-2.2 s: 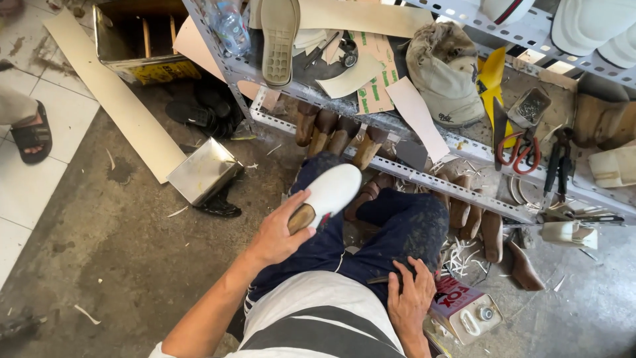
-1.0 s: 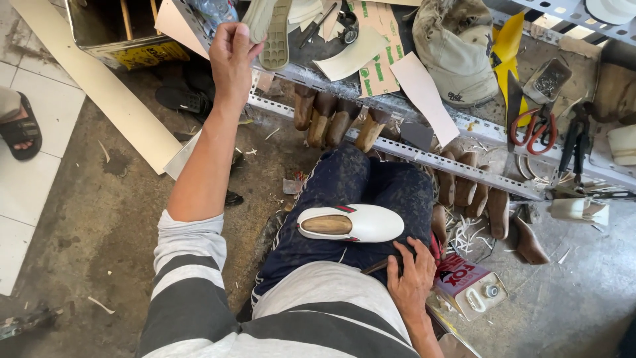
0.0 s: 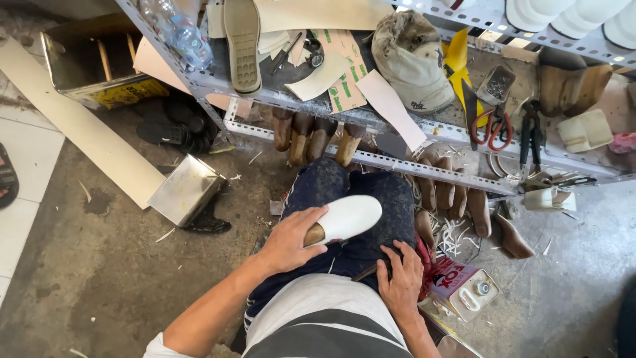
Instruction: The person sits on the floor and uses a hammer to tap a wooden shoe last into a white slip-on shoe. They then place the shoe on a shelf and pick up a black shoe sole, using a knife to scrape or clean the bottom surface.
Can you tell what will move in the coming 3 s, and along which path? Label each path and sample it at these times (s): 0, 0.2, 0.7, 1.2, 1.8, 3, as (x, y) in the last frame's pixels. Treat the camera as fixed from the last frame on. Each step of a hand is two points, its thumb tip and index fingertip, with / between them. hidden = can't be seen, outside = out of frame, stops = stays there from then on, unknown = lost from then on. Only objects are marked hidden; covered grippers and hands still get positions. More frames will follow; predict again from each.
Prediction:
white slip-on shoe on wooden last: (340, 220) (333, 161) outside outside outside hidden
wooden-handled hammer: (370, 271) (370, 271) (406, 280) (430, 265) (441, 139) (457, 127)
left hand: (321, 249)/(324, 206) (328, 204)/(311, 151) outside unknown
right hand: (379, 262)/(384, 247) (385, 269)/(391, 255) (393, 289)/(409, 275) (418, 273)/(425, 261) (432, 154)/(441, 138) (456, 141)/(460, 126)

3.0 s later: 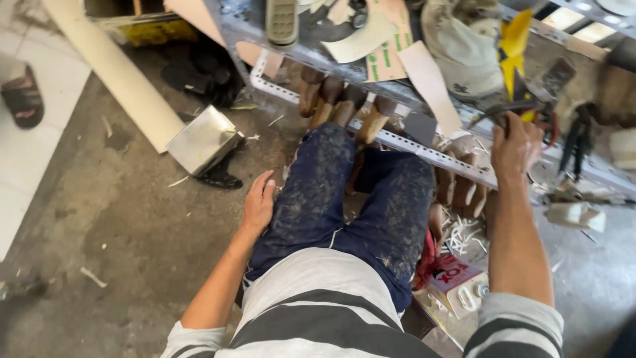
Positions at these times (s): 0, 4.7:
wooden-handled hammer: (507, 115) (541, 125)
left hand: (273, 185)/(272, 173) (279, 162)/(276, 164)
right hand: (499, 130)/(508, 114) outside

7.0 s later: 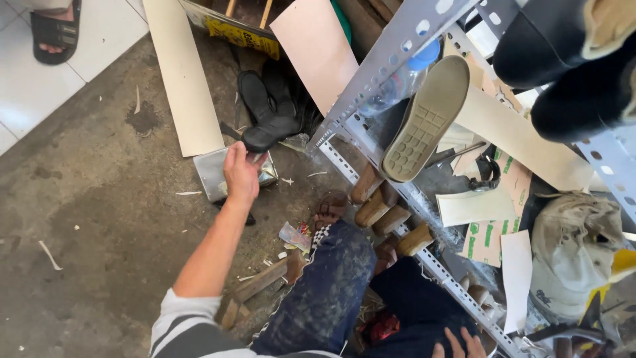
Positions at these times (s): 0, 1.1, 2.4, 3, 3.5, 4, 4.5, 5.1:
black rubber shoe sole: (272, 131) outside outside outside outside outside outside outside
left hand: (240, 145)/(245, 141) outside outside outside/(442, 340) (420, 346)/(452, 347) (417, 348)/(451, 337) (411, 332)/(449, 325) (406, 320)/(441, 318)
right hand: (437, 345)/(449, 333) outside/(439, 355) outside/(441, 343) outside outside outside outside outside

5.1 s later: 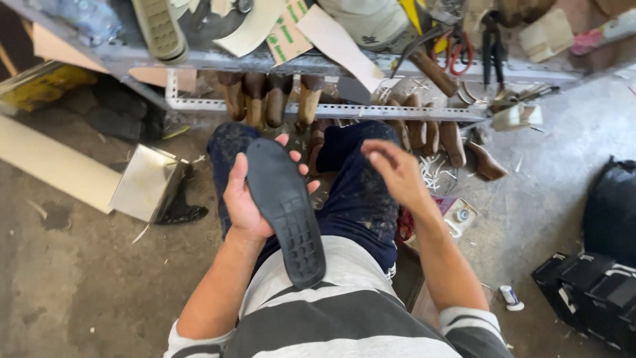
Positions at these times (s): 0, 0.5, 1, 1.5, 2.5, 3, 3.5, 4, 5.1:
wooden-handled hammer: (425, 65) (435, 60) (449, 63) (487, 67) (487, 67) (487, 67) (487, 67) hidden hidden
black rubber shoe sole: (285, 211) (291, 193) (294, 177) (302, 173) (292, 176) (292, 191) (298, 221) (288, 236) (286, 238)
flat steel knife: hidden (428, 17) (428, 17) (428, 17) (463, 1) (482, 1) (305, 208) (283, 219) (283, 220)
left hand: (236, 153)/(283, 135) (246, 141)/(281, 124) (252, 129)/(284, 116) (263, 123)/(295, 113) (250, 126)/(283, 112) (247, 136)/(286, 115) (245, 187)/(276, 140) (238, 213)/(266, 161) (242, 222)/(264, 166)
right hand: (375, 157)/(365, 145) (423, 68)/(435, 57) (442, 70)/(446, 64) (436, 40)/(436, 46) (456, 25)/(448, 36) (481, 32)/(491, 15) (330, 234)/(325, 205) (312, 241)/(304, 213) (311, 242)/(303, 215)

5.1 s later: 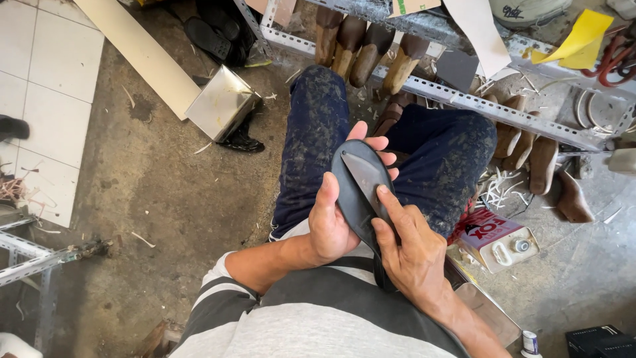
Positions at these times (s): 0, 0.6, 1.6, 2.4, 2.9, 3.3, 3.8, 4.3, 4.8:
black rubber shoe sole: (363, 207) (361, 206) (336, 142) (328, 149) (344, 161) (326, 153) (338, 137) (368, 165) (374, 177)
flat steel knife: (374, 189) (375, 184) (388, 199) (378, 205) (373, 198) (471, 182) (454, 164) (447, 176) (387, 171)
left hand: (329, 175)/(363, 125) (330, 170)/(365, 125) (274, 104)/(316, 48) (258, 131)/(294, 55) (282, 147)/(319, 72) (249, 114)/(293, 52) (318, 117)/(347, 71) (330, 141)/(392, 118) (341, 140)/(374, 91)
right hand: (378, 220)/(382, 190) (377, 215)/(383, 184) (391, 230)/(402, 195) (381, 231)/(392, 201) (378, 225)/(386, 196) (459, 217)/(471, 183) (445, 195)/(455, 169) (442, 203)/(458, 175) (385, 201)/(396, 171)

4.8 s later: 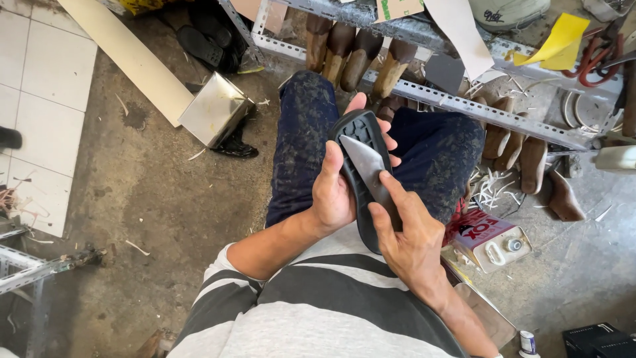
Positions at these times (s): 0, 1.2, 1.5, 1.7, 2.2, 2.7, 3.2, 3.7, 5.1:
black rubber shoe sole: (364, 181) (364, 184) (364, 183) (310, 168) (358, 151) (427, 133) (439, 187) (407, 138) (409, 165)
flat steel knife: (374, 174) (383, 180) (435, 166) (549, 127) outside outside stops
left hand: (330, 145)/(361, 98) (328, 150)/(356, 108) (313, 133)/(363, 104) (197, 154)/(259, 45) (330, 115)/(381, 106) (391, 87)/(464, 100) (420, 129)/(487, 174) (361, 102)/(450, 107) (383, 120)/(431, 72)
right hand: (375, 205)/(385, 175) (397, 205)/(384, 177) (420, 201)/(427, 167) (505, 166)/(518, 138) outside (576, 78)/(604, 58) (512, 103)/(517, 92) (452, 193)/(451, 155) (433, 172)/(450, 143)

